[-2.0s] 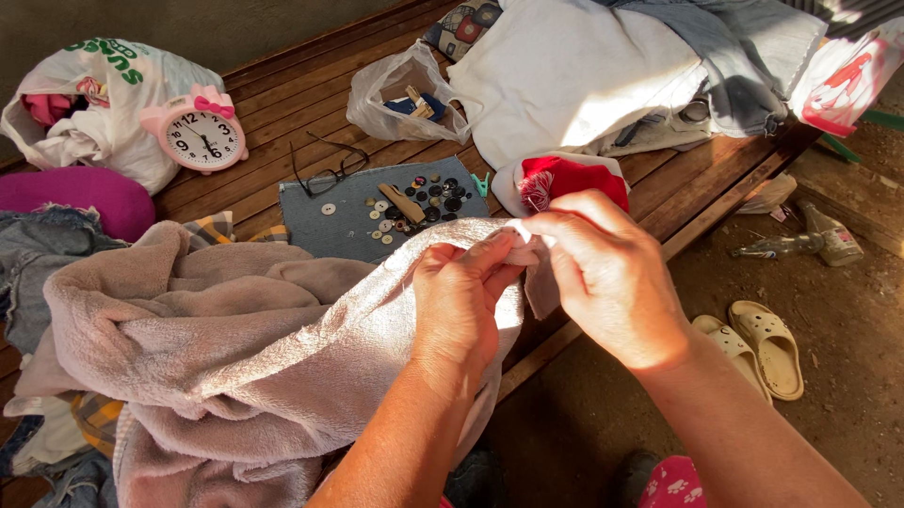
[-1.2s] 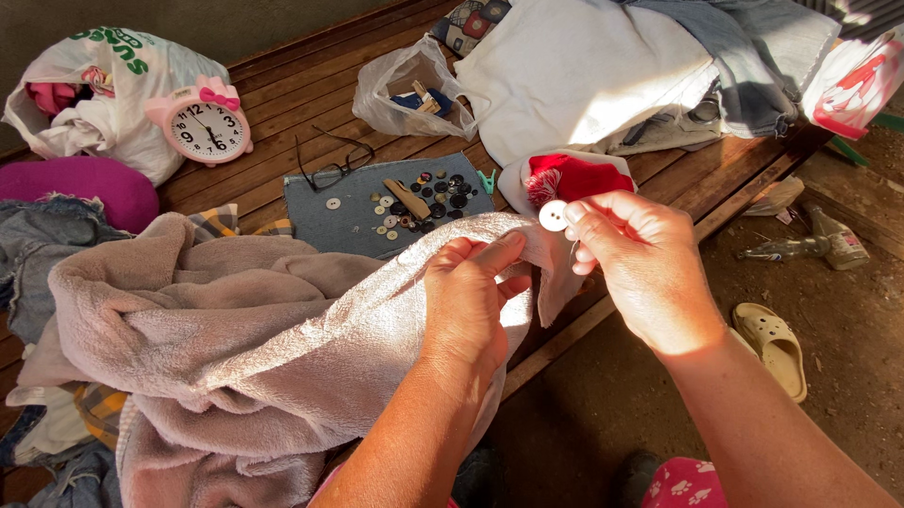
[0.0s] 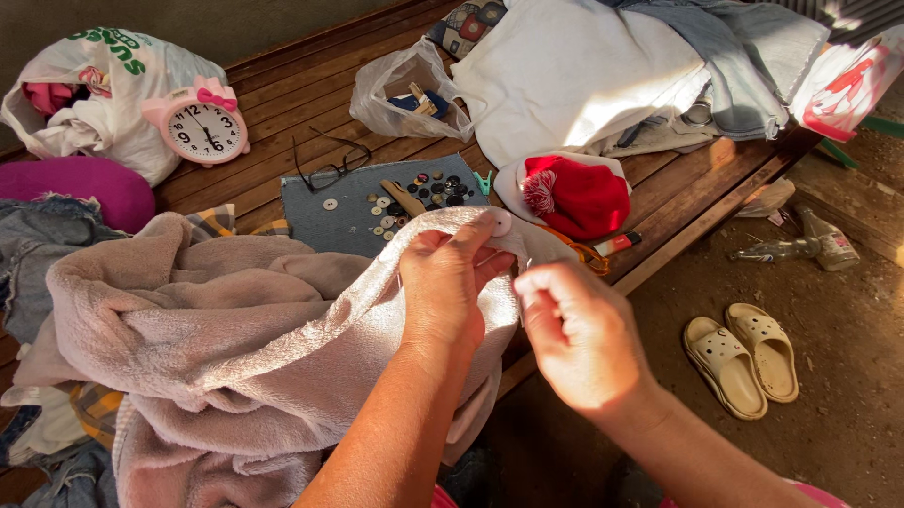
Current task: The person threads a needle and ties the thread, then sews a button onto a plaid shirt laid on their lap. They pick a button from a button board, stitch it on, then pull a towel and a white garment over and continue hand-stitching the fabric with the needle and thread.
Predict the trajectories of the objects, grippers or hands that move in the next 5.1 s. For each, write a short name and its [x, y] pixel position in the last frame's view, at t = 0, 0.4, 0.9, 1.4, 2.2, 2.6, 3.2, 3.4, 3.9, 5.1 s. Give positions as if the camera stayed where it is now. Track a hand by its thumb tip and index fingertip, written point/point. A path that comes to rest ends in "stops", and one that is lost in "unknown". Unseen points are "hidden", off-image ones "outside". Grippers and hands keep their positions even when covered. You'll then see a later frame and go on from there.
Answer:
large white button: [500, 222] [505, 223] [512, 233] [503, 231] [503, 230] [502, 228] [503, 232] [506, 234] [523, 240] [509, 242]
needle with white thread: [524, 274] [518, 272] [511, 270] [504, 268] [514, 257] [515, 253] [521, 252] [524, 251] [534, 239] [647, 198]
left hand: [485, 216]/[473, 231] [489, 216]/[482, 230] [498, 227]/[490, 258] [487, 219]/[483, 240] [485, 230]/[496, 233] [482, 229]/[495, 232] [490, 232]/[504, 231] [494, 235]/[506, 235] [508, 236]/[523, 241] [499, 232]/[501, 237]
right hand: [531, 299]/[527, 289] [502, 299]/[495, 285] [489, 298]/[477, 282] [513, 265]/[498, 265] [517, 258]/[506, 252] [518, 256]/[508, 244] [528, 250]/[520, 249] [533, 249]/[524, 246] [539, 245]/[539, 229] [712, 158]/[705, 171]

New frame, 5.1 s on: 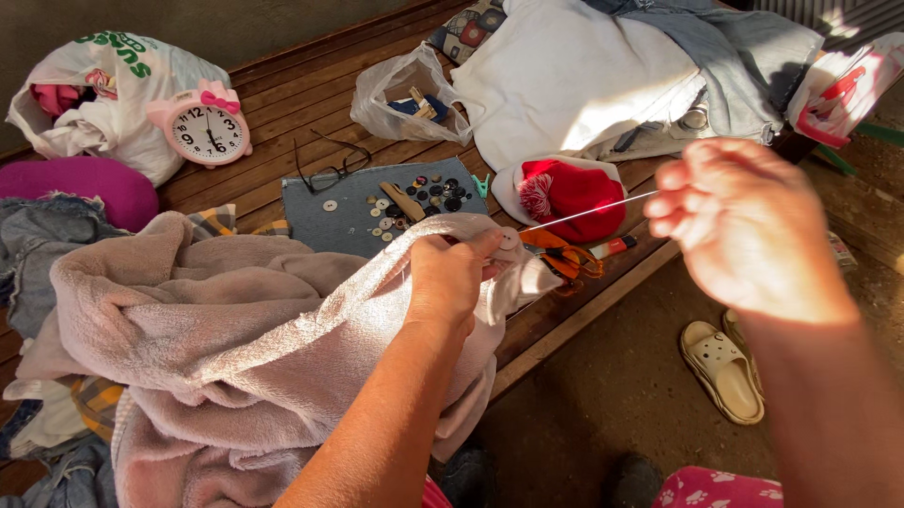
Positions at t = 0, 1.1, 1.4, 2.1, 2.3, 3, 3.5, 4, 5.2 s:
large white button: [507, 238] [510, 228] [512, 226] [506, 219] [508, 221] [512, 222] [501, 214] stops
needle with white thread: [643, 196] [529, 229] [541, 222] [726, 175] [680, 183] [545, 217] [683, 181] [533, 222] [648, 208]
left hand: [497, 229]/[499, 234] [496, 219]/[508, 225] [500, 216]/[509, 224] [492, 209]/[496, 217] [494, 210]/[498, 218] [498, 210]/[508, 221] [487, 206]/[496, 216] stops
right hand: [707, 156]/[699, 169] [529, 235]/[535, 231] [551, 222]/[549, 223] [784, 172]/[774, 171] [701, 185]/[697, 186] [563, 216]/[565, 219] [711, 178]/[701, 179] [539, 232]/[537, 224] [669, 205]/[669, 213]

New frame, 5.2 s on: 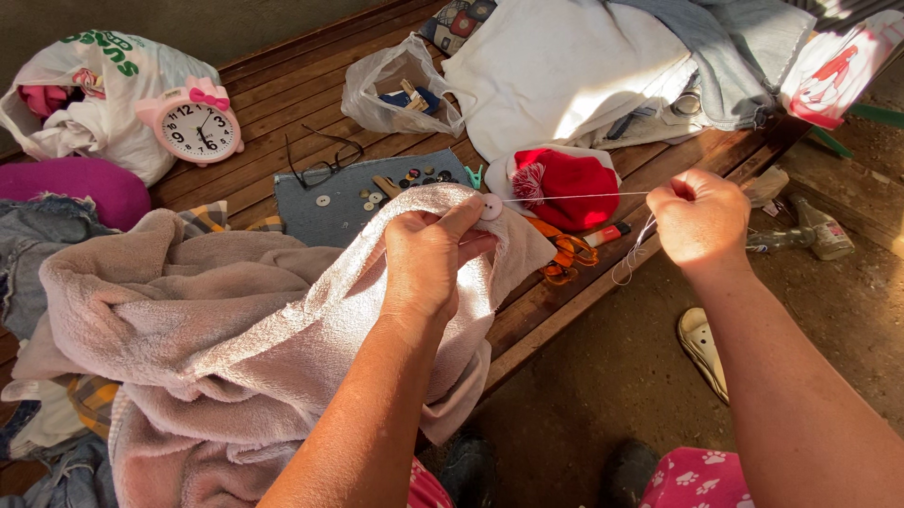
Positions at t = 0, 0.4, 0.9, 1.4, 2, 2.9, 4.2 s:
needle with white thread: [638, 196] [592, 194] [515, 210] [536, 206] [556, 200] [528, 204] [521, 223]
right hand: [659, 193]/[660, 201] [598, 203]/[596, 196] [520, 219]/[521, 217] [552, 206]/[548, 203] [573, 200]/[571, 200] [551, 202]/[533, 189] [527, 209]/[514, 201]

